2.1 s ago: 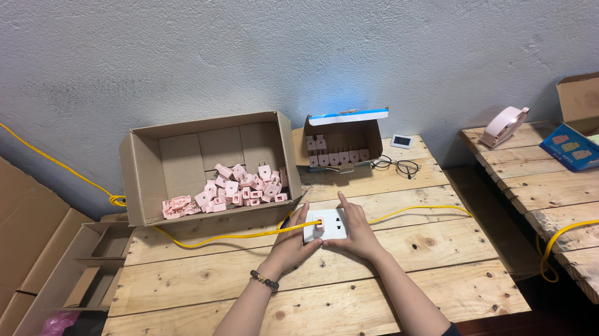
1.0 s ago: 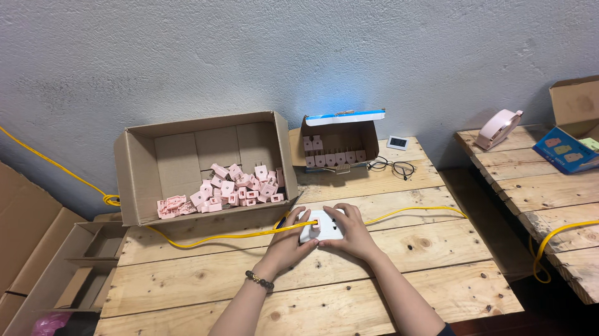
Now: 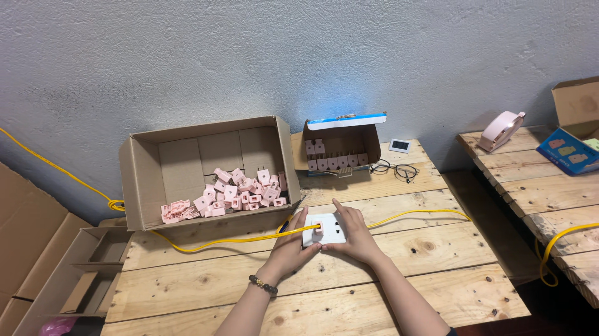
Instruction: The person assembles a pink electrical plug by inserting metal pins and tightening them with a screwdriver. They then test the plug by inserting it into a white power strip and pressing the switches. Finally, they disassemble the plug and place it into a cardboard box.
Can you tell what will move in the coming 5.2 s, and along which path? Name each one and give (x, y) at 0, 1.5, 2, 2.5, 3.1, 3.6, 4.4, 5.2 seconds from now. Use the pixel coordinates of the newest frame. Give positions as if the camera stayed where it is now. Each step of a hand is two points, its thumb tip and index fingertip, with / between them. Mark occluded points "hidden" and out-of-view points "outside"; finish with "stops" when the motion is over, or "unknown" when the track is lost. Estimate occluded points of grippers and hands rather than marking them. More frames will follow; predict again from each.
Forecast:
pink plug with yellow cord: (318, 230) (318, 230) (318, 230) (317, 230) (329, 237) (328, 235) (331, 229) (331, 229)
left hand: (321, 245)/(307, 206) (318, 245)/(313, 217) (319, 245)/(310, 209) (319, 245)/(312, 214) (334, 245)/(330, 228) (329, 240)/(329, 227) (320, 243)/(313, 209) (321, 246)/(311, 208)
right hand: (322, 249)/(333, 200) (321, 248)/(326, 210) (320, 248)/(329, 205) (322, 249)/(327, 212) (322, 248)/(321, 210) (325, 244)/(322, 208) (324, 244)/(322, 206) (329, 247)/(332, 202)

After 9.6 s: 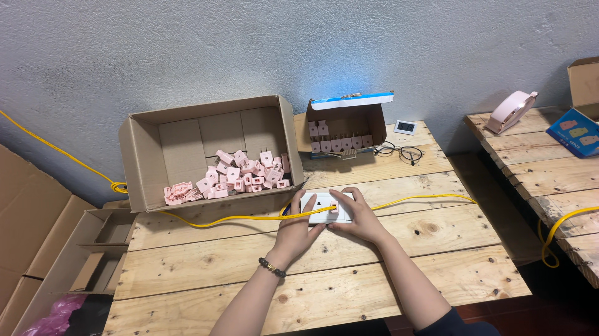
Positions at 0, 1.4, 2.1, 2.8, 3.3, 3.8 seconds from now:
right hand: (329, 228)/(330, 190) (330, 228)/(336, 183) (328, 228)/(331, 189) (333, 222)/(339, 180) outside unknown

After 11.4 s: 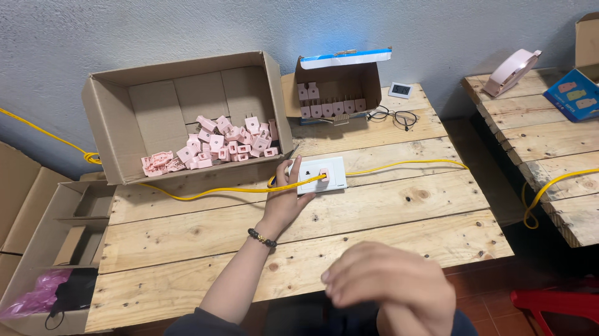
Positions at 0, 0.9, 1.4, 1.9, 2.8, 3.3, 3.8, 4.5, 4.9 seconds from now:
pink plug with yellow cord: (324, 176) (324, 176) (324, 176) (324, 176) (324, 176) (324, 176) (312, 182) (318, 166) (331, 161)
white power strip: (318, 175) (317, 174) (318, 175) (317, 173) (318, 174) (317, 179) (379, 161) (399, 166) (399, 166)
left hand: (312, 195)/(300, 157) (312, 195)/(299, 157) (313, 195)/(300, 158) (312, 196)/(299, 157) (313, 195)/(299, 156) (321, 196)/(307, 159) (311, 184)/(313, 170) (312, 181)/(316, 173) (289, 172)/(289, 169)
right hand: (377, 301)/(335, 306) (371, 335)/(351, 317) outside/(318, 322) (371, 265)/(344, 305) (332, 220)/(320, 196) (321, 200)/(331, 158) (367, 178)/(401, 161) (321, 156)/(312, 166) (339, 152)/(322, 151)

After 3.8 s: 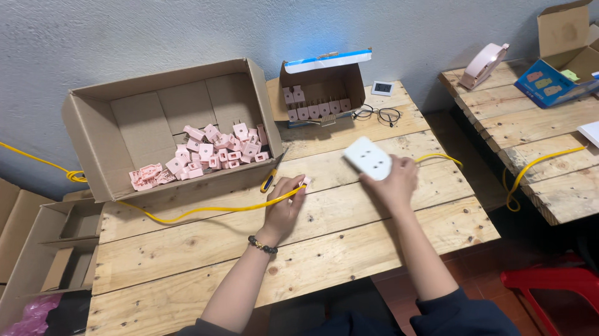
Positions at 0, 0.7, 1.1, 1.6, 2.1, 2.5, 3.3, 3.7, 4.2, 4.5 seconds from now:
pink plug with yellow cord: (306, 184) (310, 167) (323, 161) (321, 166) stops
white power strip: (369, 159) (389, 161) stops
yellow and black screwdriver: (273, 174) (273, 174) (279, 171) (285, 167) (291, 172) (286, 171) (288, 174) (285, 175) (287, 178) (286, 180)
left hand: (305, 186)/(306, 172) (307, 182)/(310, 174) (282, 176)/(281, 173) (281, 178)/(281, 170) (289, 185)/(289, 179) (282, 179)/(285, 175) (282, 179)/(285, 175) (278, 178)/(284, 182) (284, 181)/(283, 172) (280, 176)/(284, 176)
right hand: (359, 176)/(390, 157) (313, 157)/(305, 168) (330, 152)/(313, 153) (328, 157)/(310, 158) (327, 159)/(313, 158) (318, 166)/(316, 160) (318, 163)/(317, 155) stops

